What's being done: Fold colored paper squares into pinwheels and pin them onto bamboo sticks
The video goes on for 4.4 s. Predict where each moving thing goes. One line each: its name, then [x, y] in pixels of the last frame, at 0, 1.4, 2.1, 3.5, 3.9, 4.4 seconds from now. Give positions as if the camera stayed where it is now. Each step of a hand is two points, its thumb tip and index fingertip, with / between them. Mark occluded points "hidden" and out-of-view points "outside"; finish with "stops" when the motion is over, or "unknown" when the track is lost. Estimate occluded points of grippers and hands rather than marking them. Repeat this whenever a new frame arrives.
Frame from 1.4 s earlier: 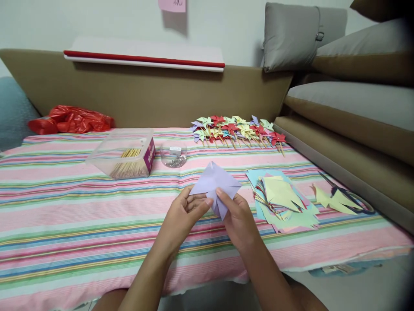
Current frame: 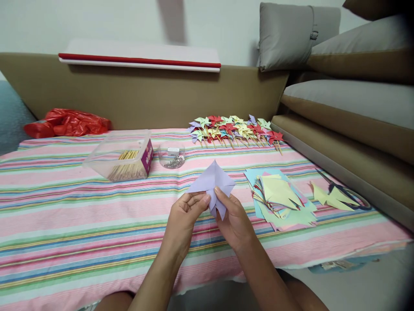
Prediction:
lavender paper pinwheel: [213, 185] [190, 184] [202, 185] [195, 185] stops
left hand: [210, 196]/[209, 191] [190, 187]/[190, 193] [202, 191]/[199, 199] [198, 189]/[197, 192] [197, 190]/[197, 194] [196, 189]/[194, 199]
right hand: [217, 186]/[211, 186] [204, 203]/[201, 204] [208, 196]/[208, 197] [201, 201]/[205, 197] [201, 202]/[202, 201] [213, 196]/[221, 188]

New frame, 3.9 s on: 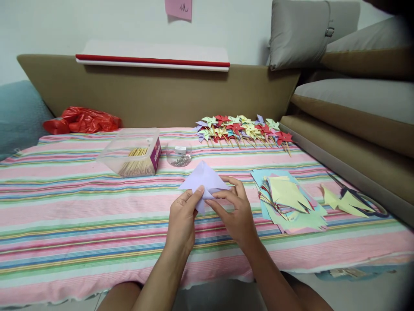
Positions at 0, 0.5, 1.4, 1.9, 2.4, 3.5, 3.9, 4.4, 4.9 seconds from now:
lavender paper pinwheel: [204, 183] [201, 183] [223, 186] [210, 178] [208, 179] [210, 186] [214, 187] stops
left hand: [205, 187]/[205, 191] [205, 186]/[202, 196] [213, 191]/[208, 189] [209, 187]/[207, 185] [205, 182]/[205, 189] [209, 188]/[208, 200] [214, 190]/[213, 200] [216, 191]/[214, 202] [218, 191]/[217, 200]
right hand: [209, 199]/[210, 198] [221, 194]/[228, 186] [221, 192]/[218, 187] [210, 181]/[208, 177] [211, 183]/[209, 178] [219, 195]/[219, 198] [223, 193]/[223, 196] stops

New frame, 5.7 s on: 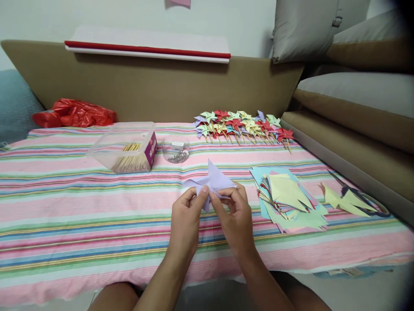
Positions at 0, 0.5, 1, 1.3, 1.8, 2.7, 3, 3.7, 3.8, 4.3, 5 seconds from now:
lavender paper pinwheel: [210, 183] [209, 186] [213, 192] [214, 198] [214, 201] [213, 188] [202, 186] [198, 186] [199, 187] [207, 187] [211, 187]
left hand: [210, 187]/[212, 192] [206, 187]/[206, 197] [210, 193]/[208, 204] [213, 198]/[212, 209] [213, 200]/[211, 199] [213, 189]/[212, 194] [200, 184]/[202, 190] [199, 184]/[198, 193] [202, 185]/[200, 193] [209, 189]/[206, 198] [212, 191]/[209, 197]
right hand: [213, 195]/[215, 197] [211, 201]/[211, 201] [224, 190]/[219, 184] [216, 198]/[212, 196] [215, 200]/[212, 195] [214, 190]/[210, 187] [227, 185]/[222, 185] [213, 200]/[207, 200] [215, 198]/[211, 198] [216, 194]/[216, 196] [216, 194]/[217, 197]

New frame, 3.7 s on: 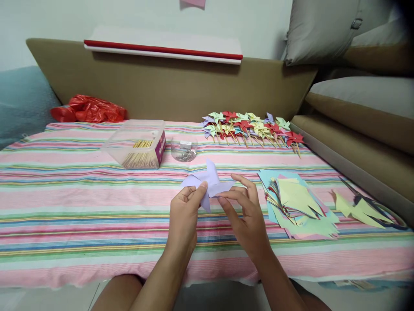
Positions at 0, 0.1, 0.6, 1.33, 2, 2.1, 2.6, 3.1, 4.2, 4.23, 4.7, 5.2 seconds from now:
lavender paper pinwheel: [208, 184] [210, 185] [217, 185] [221, 186] [217, 183] [211, 179] [186, 175] [125, 157] [127, 155] stops
left hand: [210, 182]/[208, 191] [213, 184]/[210, 192] [219, 188]/[216, 197] [223, 190]/[219, 196] [220, 186]/[216, 195] [215, 181]/[211, 189] [186, 173]/[183, 185] [124, 156]/[125, 161] [125, 153]/[128, 158] stops
right hand: [223, 199]/[218, 199] [225, 197]/[221, 197] [226, 193]/[226, 196] [226, 193]/[226, 196] [222, 190]/[223, 195] [216, 189]/[219, 193] [203, 183]/[204, 176] [179, 146]/[182, 145] [182, 152]/[184, 148] [182, 152]/[184, 148] unknown

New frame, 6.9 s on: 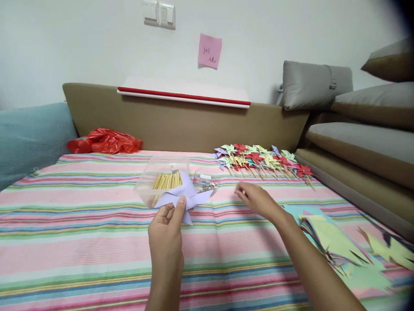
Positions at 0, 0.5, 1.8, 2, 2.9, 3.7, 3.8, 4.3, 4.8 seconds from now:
lavender paper pinwheel: [185, 196] [222, 209] [249, 214] [251, 214] [256, 217] [261, 220] [261, 220] [264, 221] [267, 224]
small metal thumbtack: [235, 192] [260, 223] [268, 220] [257, 228] [259, 225] [264, 227] [264, 227] hidden hidden
left hand: [187, 196]/[185, 199] [225, 211]/[220, 219] [252, 219]/[247, 230] [253, 219]/[248, 229] [259, 222]/[255, 222] [265, 226]/[263, 231] [265, 227]/[264, 234] [265, 229]/[265, 226] [265, 231]/[264, 229]
right hand: [236, 190]/[236, 195] [270, 221]/[258, 214] [276, 226]/[269, 223] [263, 228]/[260, 230] [266, 225]/[261, 229] [269, 227]/[267, 232] [269, 227]/[268, 231] [272, 226]/[277, 216] [272, 227]/[269, 226]

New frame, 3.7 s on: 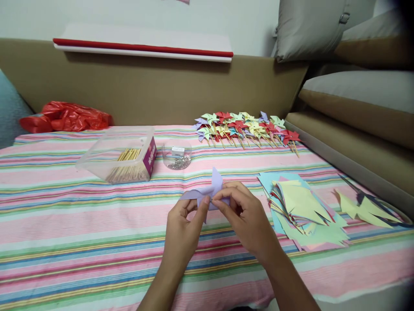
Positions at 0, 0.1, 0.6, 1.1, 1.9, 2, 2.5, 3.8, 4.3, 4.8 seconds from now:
lavender paper pinwheel: [210, 193] [210, 193] [214, 193] [217, 196] [213, 208] [212, 211] [209, 208] hidden hidden hidden
left hand: [210, 198]/[210, 204] [210, 199]/[211, 207] [212, 201]/[214, 198] [212, 204]/[214, 202] [203, 209]/[212, 204] [202, 211]/[212, 207] [204, 208]/[211, 206] [137, 162]/[133, 161] [123, 148]/[117, 145] [130, 182]/[147, 187]
right hand: [216, 200]/[213, 204] [216, 200]/[214, 204] [219, 198]/[229, 187] [220, 199]/[219, 199] [221, 201]/[218, 202] [222, 203]/[217, 203] [220, 204]/[216, 205] unknown

